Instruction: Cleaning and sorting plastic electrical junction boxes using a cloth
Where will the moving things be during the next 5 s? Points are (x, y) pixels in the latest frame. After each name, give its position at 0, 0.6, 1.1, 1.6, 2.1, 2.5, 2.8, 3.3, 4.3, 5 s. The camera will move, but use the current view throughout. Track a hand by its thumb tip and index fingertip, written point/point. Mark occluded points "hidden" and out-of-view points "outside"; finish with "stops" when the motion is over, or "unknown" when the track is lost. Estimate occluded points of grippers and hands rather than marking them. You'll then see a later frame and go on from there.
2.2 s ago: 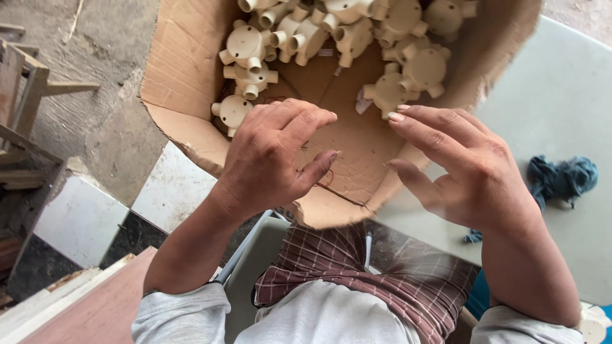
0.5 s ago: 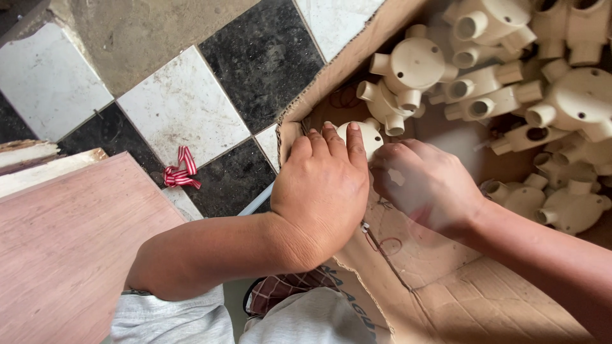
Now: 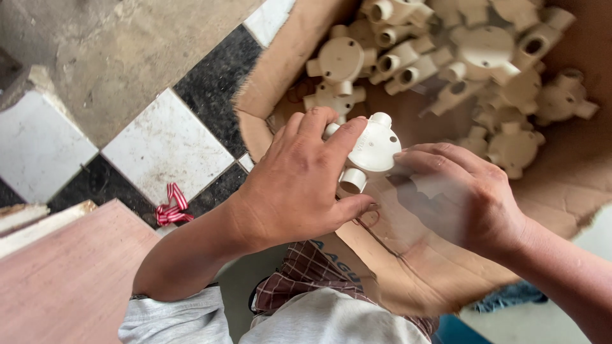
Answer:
cream four-way plastic junction box: (371, 146) outside outside outside outside (600, 280) (585, 260) (585, 261) (600, 259) (594, 258)
dark blue cloth: (512, 294) (512, 294) (512, 294) (512, 294) (512, 294) outside (584, 289) (589, 287) (548, 285) (553, 288)
left hand: (372, 206)/(364, 120) outside/(606, 343) outside outside (559, 314)/(594, 276) (553, 292)/(583, 253) (537, 275)/(594, 232) (530, 282)/(591, 231) (557, 276)/(596, 246) (554, 275)/(586, 240)
right hand: (403, 182)/(402, 162) outside outside outside (587, 299)/outside (607, 299)/outside (599, 273)/(604, 253) (606, 266)/outside (578, 269)/(589, 265) (580, 269)/(591, 268)

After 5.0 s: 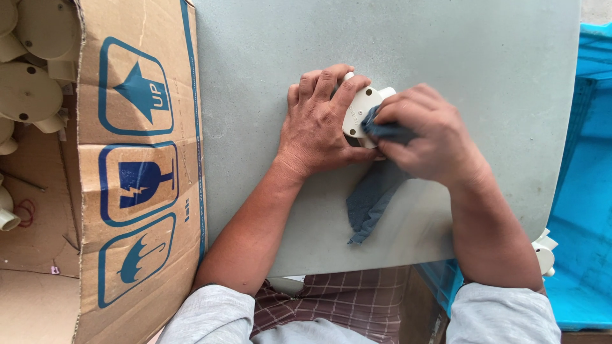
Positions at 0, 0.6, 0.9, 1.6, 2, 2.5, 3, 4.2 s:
cream four-way plastic junction box: (363, 113) (361, 115) (362, 115) (362, 125) (363, 128) (363, 128) (363, 128) (371, 130)
left hand: (376, 153)/(365, 86) (389, 157)/(372, 77) (364, 159)/(372, 87) (374, 151)/(354, 99) (364, 155)/(375, 103) (369, 155)/(366, 108) (371, 156)/(361, 108) (374, 152)/(375, 104)
right hand: (376, 132)/(378, 123) (383, 126)/(382, 114) (380, 122)/(388, 103) (386, 113)/(391, 108) (380, 104)/(383, 102) (378, 115)/(380, 110) (377, 132)/(383, 125) (390, 129)/(382, 114)

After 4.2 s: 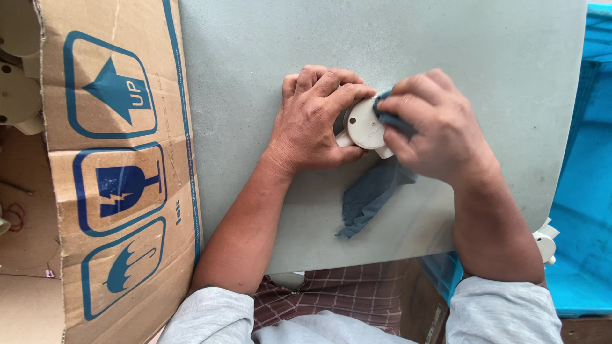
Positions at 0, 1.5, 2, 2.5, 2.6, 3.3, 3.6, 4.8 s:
cream four-way plastic junction box: (367, 123) (359, 122) (359, 114) (360, 115) (359, 116) (361, 126) stops
left hand: (371, 146)/(372, 96) (375, 158)/(368, 94) (364, 150)/(368, 89) (371, 143)/(360, 90) (371, 146)/(364, 92) (374, 163)/(375, 99) (372, 169)/(376, 93) (365, 172)/(372, 91)
right hand: (387, 122)/(379, 106) (371, 141)/(376, 133) (377, 135)/(372, 122) (371, 140)/(378, 128) (370, 145)/(377, 133) (369, 122)/(382, 113) (366, 137)/(384, 126) (369, 122)/(374, 110)

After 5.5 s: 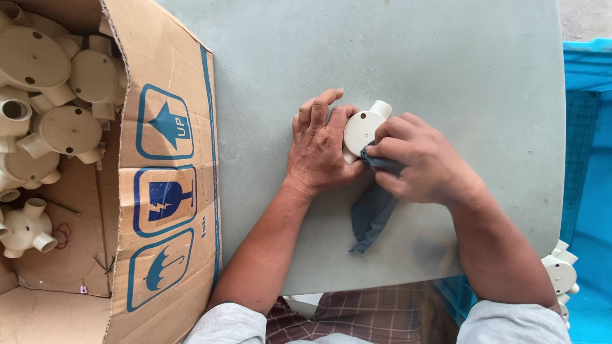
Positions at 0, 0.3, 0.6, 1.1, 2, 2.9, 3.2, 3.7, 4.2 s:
cream four-way plastic junction box: (364, 133) (360, 131) (361, 131) (359, 134) (357, 143) (355, 139) stops
dark blue cloth: (377, 198) (386, 184) (382, 196) (386, 196) (386, 199) (392, 195) (393, 196) stops
left hand: (366, 159)/(355, 114) (370, 165)/(366, 104) (370, 160)/(365, 108) (368, 162)/(362, 111) (369, 167)/(354, 125) (361, 166)/(358, 120) stops
right hand: (372, 170)/(372, 158) (385, 135)/(390, 116) (371, 158)/(380, 145) (374, 159)/(380, 150) (380, 161)/(387, 149) (397, 148)/(390, 141) (394, 156)/(386, 151) (406, 163)/(394, 159) (402, 163)/(396, 159)

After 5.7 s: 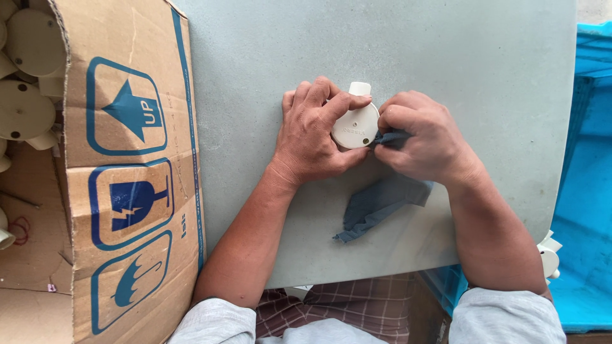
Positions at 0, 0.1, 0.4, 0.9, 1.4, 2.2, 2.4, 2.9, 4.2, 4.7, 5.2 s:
cream four-way plastic junction box: (355, 122) (355, 124) (360, 115) (359, 107) (355, 103) (357, 101) (354, 100) (351, 108) (356, 115) stops
dark blue cloth: (390, 189) (390, 188) (405, 178) (380, 191) (382, 191) (389, 187) (389, 188) (396, 182) (391, 196) (392, 196) (395, 192)
left hand: (369, 151)/(364, 106) (370, 149)/(363, 105) (358, 163)/(364, 90) (370, 140)/(354, 76) (366, 137)/(350, 73) (371, 144)/(349, 72) (367, 137)/(341, 73) (359, 130)/(358, 84) (359, 140)/(366, 91) stops
right hand: (373, 145)/(386, 136) (380, 146)/(390, 138) (411, 117)/(415, 111) (369, 136)/(373, 124) (381, 139)/(372, 135) (376, 132)/(378, 124) (379, 145)/(373, 127) (395, 130)/(383, 118) (376, 134)/(384, 136) (377, 142)/(390, 144) (386, 143)/(403, 130)

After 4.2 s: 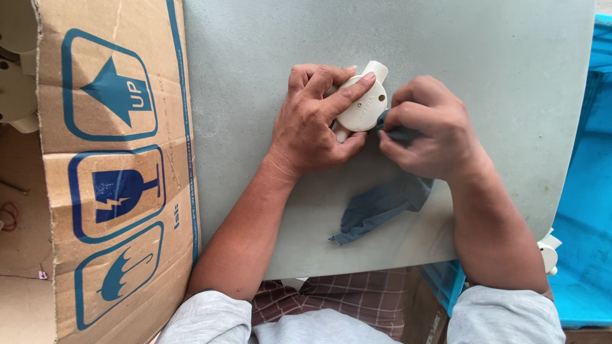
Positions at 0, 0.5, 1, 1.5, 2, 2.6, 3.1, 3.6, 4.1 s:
cream four-way plastic junction box: (361, 103) (363, 103) (363, 103) (364, 101) (364, 100) (368, 98) (370, 100) (368, 90) (364, 83)
dark blue cloth: (394, 189) (395, 190) (398, 186) (404, 182) (401, 185) (402, 182) (410, 183) (399, 182) (394, 188)
left hand: (362, 131)/(372, 78) (362, 130)/(374, 77) (359, 127)/(373, 76) (362, 125)/(372, 73) (363, 128)/(373, 72) (359, 135)/(374, 72) (358, 135)/(375, 74) (365, 133)/(361, 62) (378, 127)/(357, 57)
right hand: (381, 125)/(389, 126) (382, 133)/(395, 135) (391, 134)/(409, 121) (404, 132)/(421, 126) (399, 129)/(402, 114) (398, 119)/(402, 110) (402, 120)/(406, 117) (398, 108)/(407, 98) (385, 116)/(382, 114)

